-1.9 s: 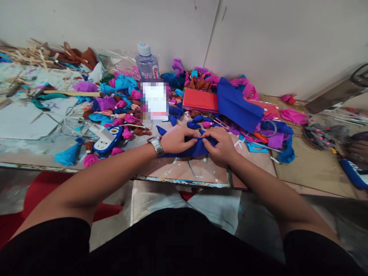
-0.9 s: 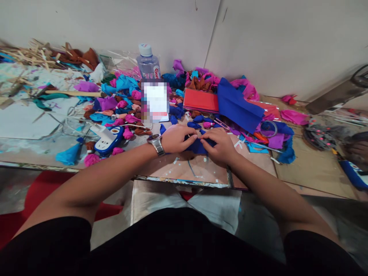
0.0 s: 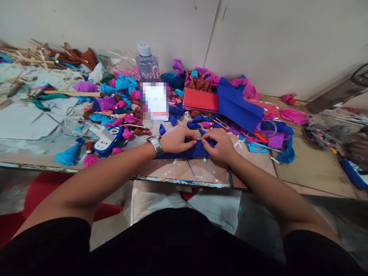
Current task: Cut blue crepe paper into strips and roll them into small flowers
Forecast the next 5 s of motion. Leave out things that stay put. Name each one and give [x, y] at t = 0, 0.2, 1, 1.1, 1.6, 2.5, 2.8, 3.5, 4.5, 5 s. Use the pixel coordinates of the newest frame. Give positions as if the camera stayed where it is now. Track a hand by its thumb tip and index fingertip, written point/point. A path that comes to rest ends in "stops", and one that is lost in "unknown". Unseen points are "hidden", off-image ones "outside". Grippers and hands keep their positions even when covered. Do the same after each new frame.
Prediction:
blue crepe paper strip: [193, 152] [187, 154] [181, 155] [181, 156] [184, 154] [191, 150] [192, 151] [191, 151] [182, 156] [184, 155]

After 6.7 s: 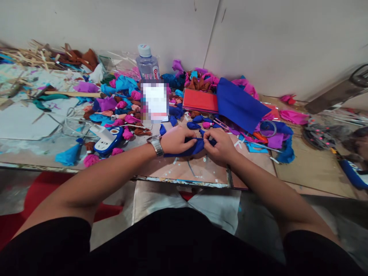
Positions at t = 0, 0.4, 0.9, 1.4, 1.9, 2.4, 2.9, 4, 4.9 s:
right hand: [204, 142]/[204, 142] [203, 141]/[201, 139] [203, 142]/[201, 140] [201, 143]/[199, 143] [201, 142]/[199, 142] [201, 143]/[200, 143] [202, 142]/[202, 143] [201, 142]/[201, 134] [202, 139]/[200, 138]

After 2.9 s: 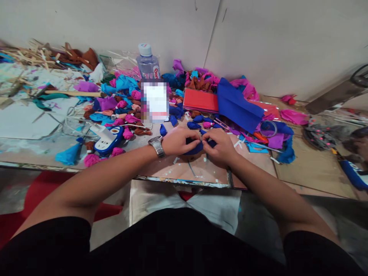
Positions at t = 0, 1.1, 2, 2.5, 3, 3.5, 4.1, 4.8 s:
blue crepe paper strip: [194, 150] [196, 146] [198, 149] [197, 149] [198, 152] [197, 150] [192, 152] [187, 154]
left hand: [199, 142]/[199, 144] [194, 137]/[193, 139] [195, 140]/[194, 142] [198, 141]/[197, 142] [198, 144]/[199, 145] [196, 143]/[196, 145] stops
right hand: [203, 142]/[203, 143] [201, 142]/[202, 134] [203, 139]/[200, 138] [202, 143]/[200, 141] [202, 144]/[201, 144] [201, 142]/[201, 143] [200, 143]/[197, 142] [201, 144]/[196, 142]

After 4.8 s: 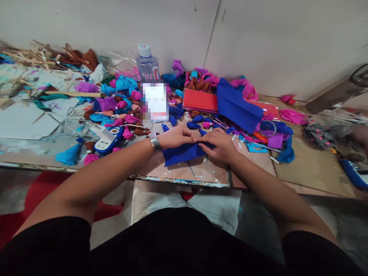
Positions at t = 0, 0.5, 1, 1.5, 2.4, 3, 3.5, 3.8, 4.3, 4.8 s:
blue crepe paper strip: [186, 153] [187, 154] [186, 153] [187, 153] [198, 149] [197, 150] [198, 150] [198, 151] [197, 151] [196, 148]

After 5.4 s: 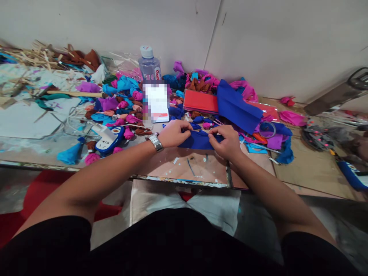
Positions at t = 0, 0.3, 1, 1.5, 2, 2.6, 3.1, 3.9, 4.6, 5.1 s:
blue crepe paper strip: [198, 140] [197, 135] [196, 151] [192, 152] [192, 151] [187, 155] [187, 156] [188, 155] [197, 149] [198, 150]
left hand: [189, 132]/[192, 133] [184, 124]/[191, 123] [198, 143]/[198, 146] [198, 143]/[195, 147] [198, 143]/[193, 147] [199, 142]/[197, 146] [199, 148]/[196, 148] [199, 142]/[196, 146] [198, 141]/[198, 143] [199, 141]/[200, 143]
right hand: [210, 135]/[209, 136] [212, 133]/[211, 135] [202, 142]/[202, 142] [201, 142]/[200, 141] [201, 142]/[199, 141] [203, 143]/[198, 143] [202, 143]/[197, 142] [201, 144]/[198, 142] [202, 141]/[201, 141] [202, 142]/[201, 141]

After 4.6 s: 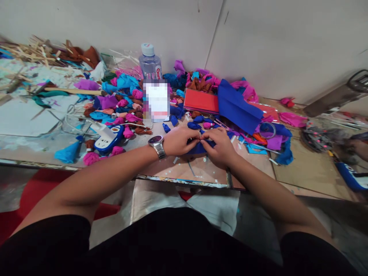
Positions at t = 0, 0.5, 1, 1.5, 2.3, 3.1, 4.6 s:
left hand: [199, 141]/[198, 142] [199, 141]/[200, 142] [198, 143]/[198, 144] [199, 142]/[198, 145] [199, 146]/[194, 146] [191, 139]/[198, 145] [201, 143]/[199, 144]

